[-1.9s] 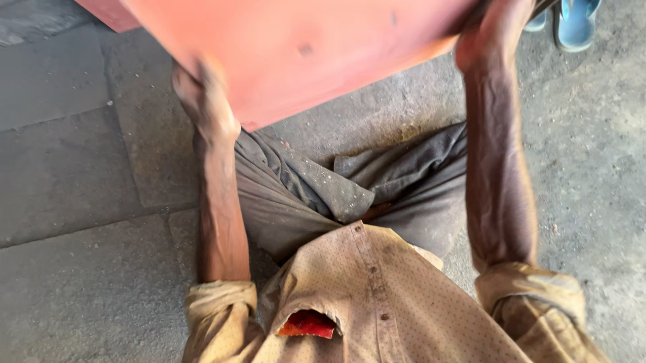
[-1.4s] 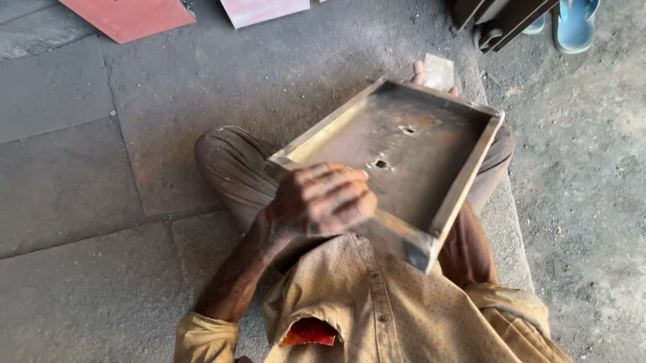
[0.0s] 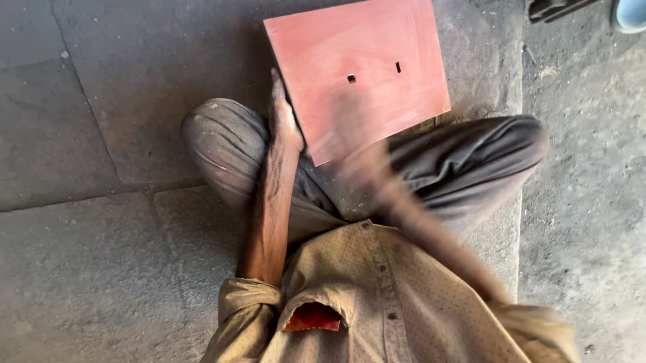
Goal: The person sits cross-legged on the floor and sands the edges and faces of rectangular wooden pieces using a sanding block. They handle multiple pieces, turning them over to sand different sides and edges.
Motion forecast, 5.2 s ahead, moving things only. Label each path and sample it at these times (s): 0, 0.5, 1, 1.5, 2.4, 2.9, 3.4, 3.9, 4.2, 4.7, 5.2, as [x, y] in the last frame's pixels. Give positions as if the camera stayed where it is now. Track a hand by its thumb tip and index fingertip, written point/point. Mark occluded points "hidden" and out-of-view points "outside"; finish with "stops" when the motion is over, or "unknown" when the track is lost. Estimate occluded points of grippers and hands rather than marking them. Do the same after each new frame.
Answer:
pink rectangular panel with two holes: hidden hidden hidden hidden hidden [348, 92] [348, 92] [350, 97] [350, 91] [359, 75] [351, 68]
small sanding pad: hidden [306, 72] hidden hidden hidden hidden hidden hidden hidden hidden [273, 46]
right hand: [356, 116]/[375, 79] [378, 71]/[402, 50] unknown

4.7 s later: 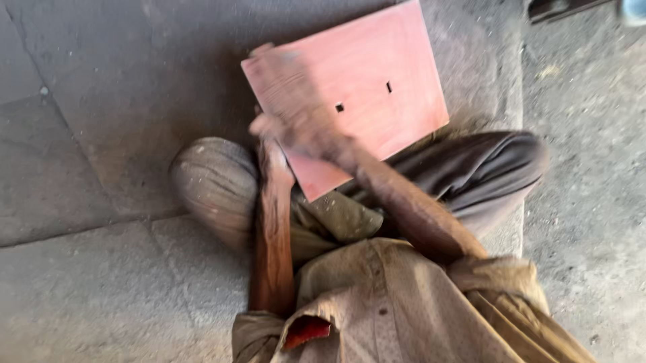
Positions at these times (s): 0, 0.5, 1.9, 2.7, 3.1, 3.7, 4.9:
pink rectangular panel with two holes: [348, 99] [339, 94] [335, 123] [333, 99] [336, 85] [347, 81] [341, 87]
left hand: [269, 119]/[264, 108] [266, 105]/[265, 93] [269, 126]/[265, 108] [260, 112]/[271, 99] [259, 107]/[266, 92] [262, 99]/[264, 73] [253, 98]/[280, 82]
right hand: [312, 101]/[320, 68] [300, 117]/[294, 82] [366, 141]/[349, 106] [338, 56]/[356, 13] [394, 78]/[431, 60] [276, 172]/[279, 111] [245, 82]/[248, 24]

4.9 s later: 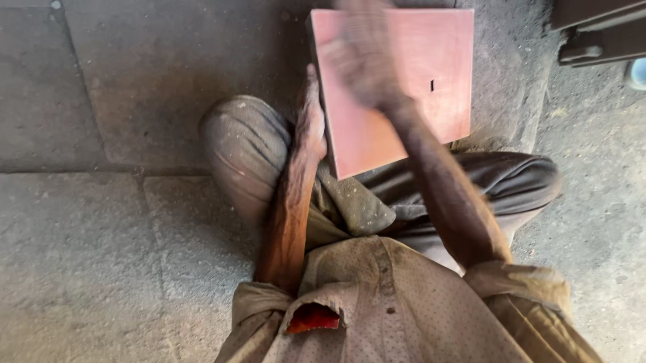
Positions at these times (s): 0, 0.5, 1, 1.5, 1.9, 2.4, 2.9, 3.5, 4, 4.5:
pink rectangular panel with two holes: [396, 86] [392, 89] [389, 97] [386, 110] [389, 108] [395, 85] [397, 88] [395, 104] [399, 90] [409, 76]
left hand: [311, 72]/[334, 67] [307, 75]/[333, 67] [302, 70]/[329, 62] [298, 77]/[325, 65] [295, 77]/[324, 63] [294, 54]/[326, 30] [321, 70]/[343, 67] [314, 80]/[341, 76] [314, 76]/[342, 72] [319, 66]/[346, 63]
right hand: [312, 53]/outside [345, 121]/[365, 77] [372, 126]/[400, 96] [379, 114]/[410, 88] [439, 103]/[466, 97] [384, 63]/[415, 33] [490, 70]/[514, 72] [387, 127]/[423, 100] [405, 96]/[425, 68] unknown

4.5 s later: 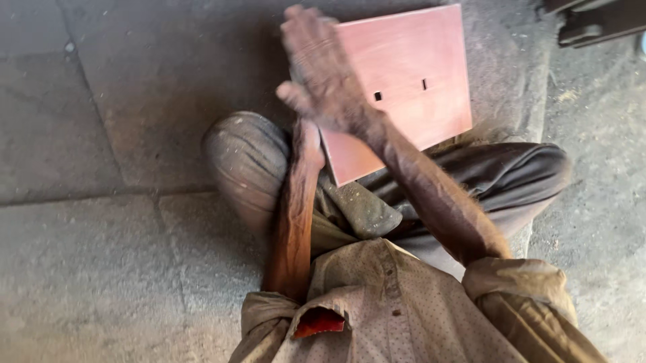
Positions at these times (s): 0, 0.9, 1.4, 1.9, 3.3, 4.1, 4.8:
pink rectangular panel with two holes: [389, 91] [374, 107] [367, 116] [380, 124] [50, 87] [12, 66] [69, 94]
red-orange rectangular panel with two holes: hidden hidden hidden hidden outside outside [272, 110]
left hand: [297, 93]/[325, 85] [305, 103]/[328, 94] [286, 105]/[314, 94] [292, 107]/[320, 95] [98, 82]/[64, 13] [100, 52]/[60, 16] [85, 65]/[54, 41]

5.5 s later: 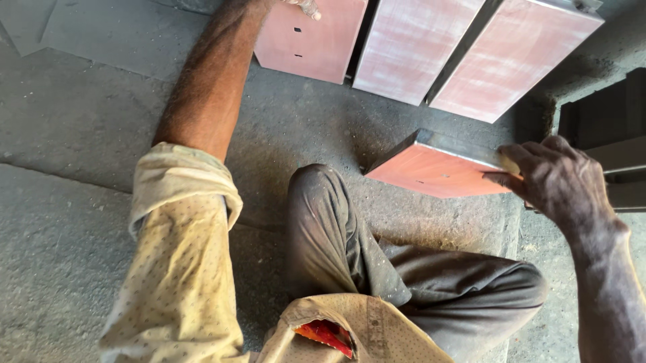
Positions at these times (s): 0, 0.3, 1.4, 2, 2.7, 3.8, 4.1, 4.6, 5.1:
pink rectangular panel with two holes: [282, 45] [308, 16] [523, 76] stops
red-orange rectangular panel with two holes: [444, 169] [444, 164] [563, 202] [584, 229] [587, 227] [584, 208] [596, 216] [618, 218] [562, 214]
small sanding pad: [510, 165] [510, 170] [539, 276] [610, 221] [524, 185] [505, 162] [500, 157] [520, 186] [541, 214]
right hand: [493, 181]/[507, 156] [493, 183]/[507, 157] [520, 287]/[535, 273] [583, 255]/[592, 222] [520, 230]/[550, 205] [518, 200]/[570, 177] [467, 185]/[500, 164] [475, 193]/[526, 171] [539, 224]/[584, 211]

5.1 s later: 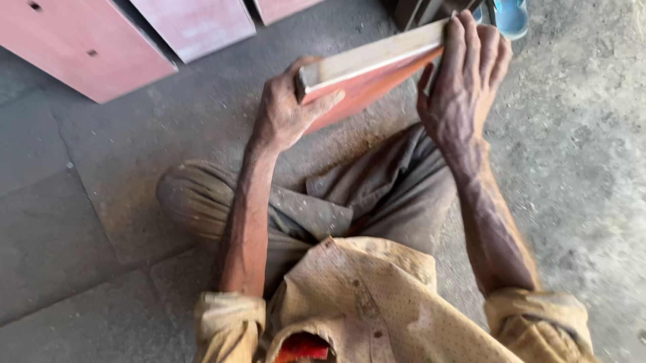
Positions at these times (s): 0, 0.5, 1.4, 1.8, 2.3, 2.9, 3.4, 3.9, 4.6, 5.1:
red-orange rectangular panel with two holes: [368, 79] [376, 81] [370, 82] [366, 82] [381, 68] [340, 86] [352, 74] [391, 54] [335, 92] [369, 80]
small sanding pad: [405, 73] [443, 84] hidden hidden hidden hidden hidden [315, 147] [412, 76] [480, 102]
left hand: [340, 95]/[331, 71] [344, 101]/[335, 78] [341, 103]/[332, 77] [342, 106]/[332, 79] [332, 95]/[329, 79] [315, 98]/[305, 74] [320, 93]/[312, 70] [329, 86]/[324, 59] [345, 83]/[324, 31] [337, 74]/[316, 46]
right hand: [421, 78]/[440, 38] [416, 88]/[435, 41] [408, 92]/[426, 49] [393, 100]/[400, 55] [344, 128]/[337, 90] [373, 85]/[387, 35] [394, 71]/[410, 23] [329, 117]/[320, 73] [409, 71]/[413, 27] [477, 117]/[499, 84]

